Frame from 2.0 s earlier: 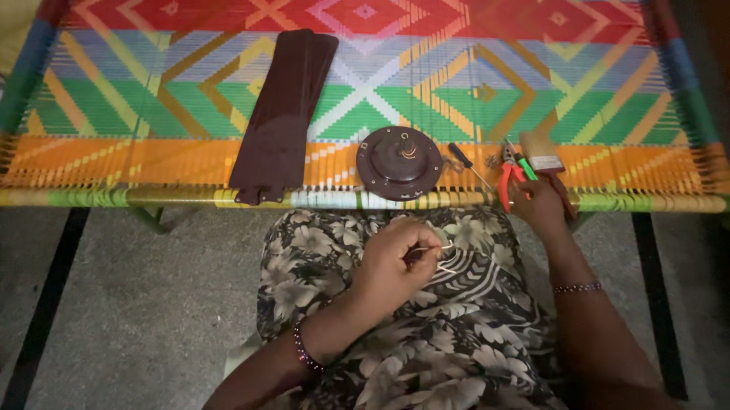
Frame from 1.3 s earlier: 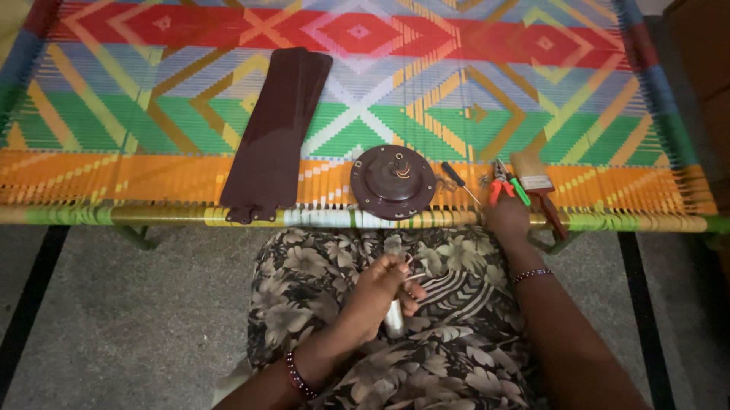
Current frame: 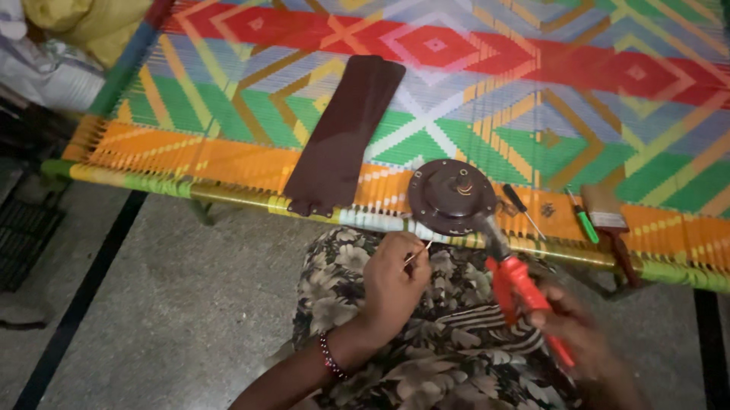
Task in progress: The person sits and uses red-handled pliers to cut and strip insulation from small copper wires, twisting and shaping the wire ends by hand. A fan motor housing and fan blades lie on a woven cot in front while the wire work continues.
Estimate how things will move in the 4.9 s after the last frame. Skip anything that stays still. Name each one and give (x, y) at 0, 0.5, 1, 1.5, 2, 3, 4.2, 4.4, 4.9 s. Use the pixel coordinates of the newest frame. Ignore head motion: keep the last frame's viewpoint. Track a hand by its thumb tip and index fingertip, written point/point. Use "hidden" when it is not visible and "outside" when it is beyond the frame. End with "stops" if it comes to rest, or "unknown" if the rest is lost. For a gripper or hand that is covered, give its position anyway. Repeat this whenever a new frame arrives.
red-handled pliers: (511, 279) (569, 338) (592, 297) (620, 282) (631, 278) (544, 284) (517, 257) (522, 268) (530, 287)
small capacitor with thin wire leads: (417, 254) (533, 289) (569, 253) (600, 235) (614, 231) (506, 238) (475, 201) (487, 216) (480, 232)
left hand: (431, 258)/(423, 253) (530, 301)/(533, 296) (565, 259)/(570, 252) (589, 249)/(590, 241) (604, 247)/(613, 239) (508, 264)/(513, 251) (470, 220)/(471, 210) (478, 230)/(481, 218) (480, 257)/(486, 245)
right hand: (541, 318)/(523, 284) (627, 373)/(575, 336) (656, 308)/(596, 283) (678, 298)/(615, 279) (690, 296)/(624, 278) (583, 308)/(544, 284) (549, 285)/(521, 271) (550, 289)/(523, 276) (565, 304)/(521, 279)

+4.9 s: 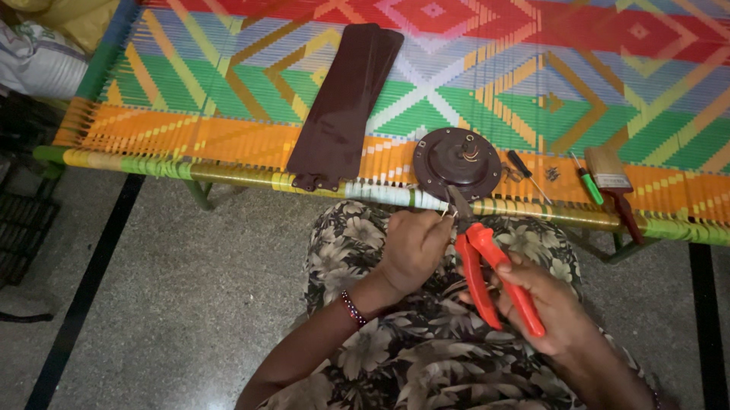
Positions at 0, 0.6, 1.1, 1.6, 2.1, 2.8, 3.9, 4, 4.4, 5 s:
red-handled pliers: (481, 253) (484, 246) (558, 193) (582, 175) (574, 200) (567, 205) stops
small capacitor with thin wire leads: (447, 213) (446, 205) (461, 184) (458, 192) (443, 242) (451, 283) (471, 300) (471, 304) (465, 304) (460, 312)
left hand: (448, 232)/(452, 222) (445, 226)/(448, 214) (455, 191)/(455, 188) (452, 196)/(450, 196) (434, 242)/(435, 248) (443, 280)/(445, 282) (466, 292)/(464, 296) (465, 297)/(463, 299) (462, 299)/(457, 296) (453, 308)/(449, 305)
right hand: (504, 264)/(477, 247) (496, 269)/(484, 255) (570, 188)/(567, 184) (572, 168)/(588, 173) (553, 210)/(585, 204) (462, 283)/(463, 269) (493, 291)/(483, 289) (492, 291)/(482, 292) (486, 293)/(476, 291) (482, 308)/(473, 301)

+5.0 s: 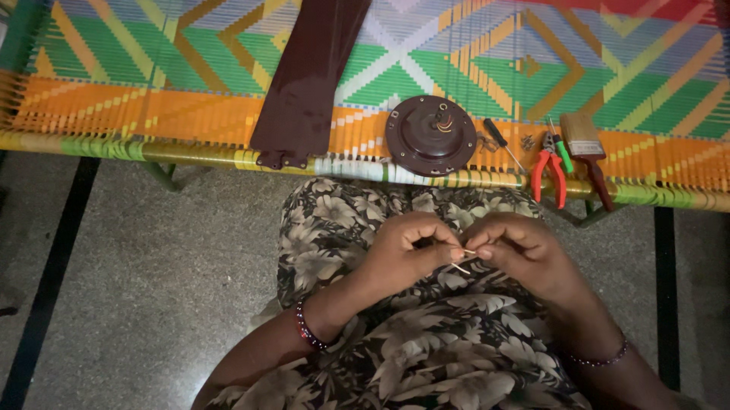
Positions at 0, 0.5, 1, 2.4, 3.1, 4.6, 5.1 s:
small capacitor with thin wire leads: (463, 257) (461, 264) (459, 231) (441, 203) (430, 205) (453, 213) (457, 192)
left hand: (458, 254)/(454, 252) (457, 257)/(450, 254) (444, 234)/(436, 222) (436, 215)/(438, 214) (425, 216)/(425, 216) (446, 211)/(446, 203) (450, 198)/(451, 189)
right hand: (483, 253)/(474, 248) (472, 259)/(473, 254) (477, 236)/(478, 232) (450, 207)/(449, 196) (439, 221)/(441, 209) (463, 217)/(462, 216) (461, 204)/(471, 185)

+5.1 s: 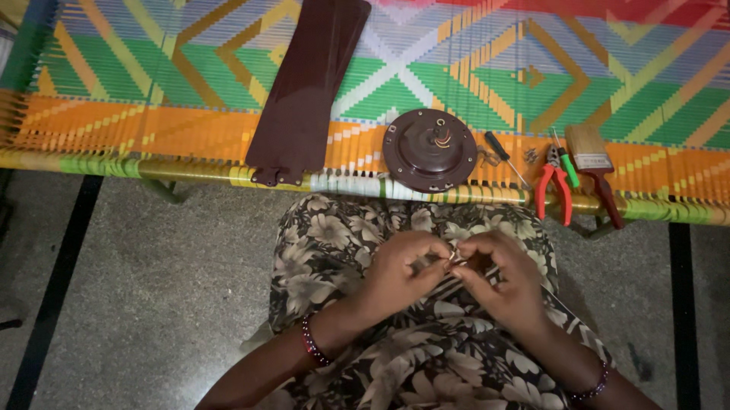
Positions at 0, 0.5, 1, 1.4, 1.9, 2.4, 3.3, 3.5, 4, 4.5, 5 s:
small capacitor with thin wire leads: (452, 259) (439, 262) (415, 274) (409, 274) (402, 280) (398, 271) (405, 272) (406, 272) (406, 277) (410, 283) (412, 289)
left hand: (444, 265)/(445, 256) (434, 262)/(434, 263) (413, 263)/(415, 265) (404, 266)/(407, 271) (400, 275)/(397, 274) (398, 264)/(398, 266) (402, 263)/(404, 269) (401, 263)/(403, 268) (405, 270)/(405, 275) (407, 276)/(410, 280) (410, 282)/(410, 288)
right hand: (456, 270)/(467, 250) (448, 258)/(453, 251) (451, 254)/(452, 249) (423, 268)/(428, 254) (420, 268)/(423, 260) (453, 245)/(457, 234) (426, 259)/(417, 257) (427, 260)/(418, 256) (426, 263)/(422, 262) (425, 271)/(421, 271) (429, 277)/(428, 281)

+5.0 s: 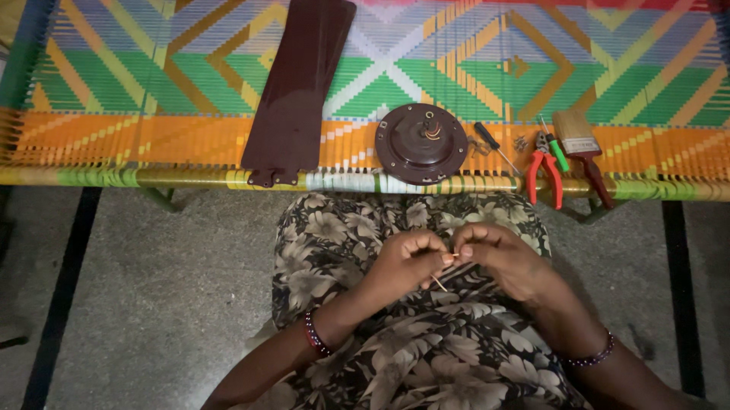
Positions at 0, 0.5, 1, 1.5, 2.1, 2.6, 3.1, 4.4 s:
red-handled pliers: (543, 164) (543, 164) (543, 164) (543, 164) (543, 164) (543, 164) (552, 152) (474, 249)
small capacitor with thin wire leads: (448, 263) (450, 272) (451, 266) (451, 267) (449, 270) (436, 258) (432, 237) (424, 230)
left hand: (447, 256)/(446, 263) (452, 263)/(450, 268) (448, 257)/(445, 257) (447, 260)/(449, 264) (448, 261)/(448, 266) (436, 251)/(439, 251) (430, 226)/(435, 231) (418, 217)/(423, 222)
right hand: (463, 251)/(461, 255) (466, 269)/(463, 270) (464, 254)/(462, 258) (473, 251)/(460, 254) (462, 251)/(457, 254) (539, 168)/(535, 165) (531, 159)/(567, 149) (506, 289)/(483, 257)

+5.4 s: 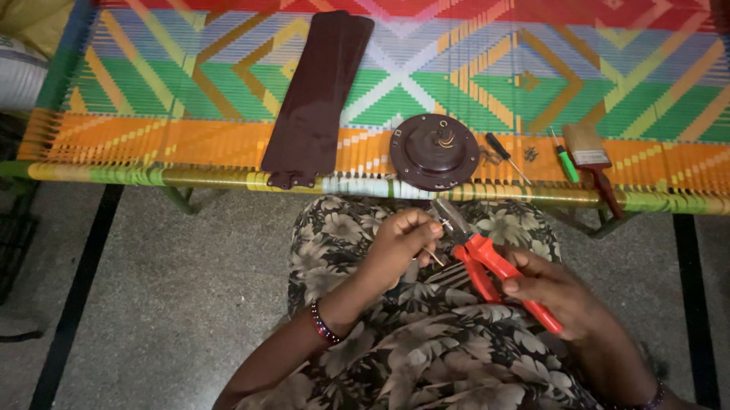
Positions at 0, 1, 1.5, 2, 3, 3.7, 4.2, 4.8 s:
red-handled pliers: (482, 257) (483, 255) (484, 251) (483, 243) (490, 250) (607, 210) (496, 246) (487, 251)
left hand: (435, 227)/(434, 236) (439, 221)/(430, 233) (439, 218)/(437, 223) (440, 219)/(437, 221) (444, 221)/(440, 223) (449, 230)/(449, 233) (437, 221)/(439, 225) (437, 220)/(438, 226)
right hand: (506, 284)/(483, 261) (504, 282)/(484, 262) (498, 279)/(480, 252) (490, 282)/(490, 265) (504, 280)/(502, 278) (617, 257)/(603, 223) (530, 280)/(525, 270) (519, 285)/(510, 281)

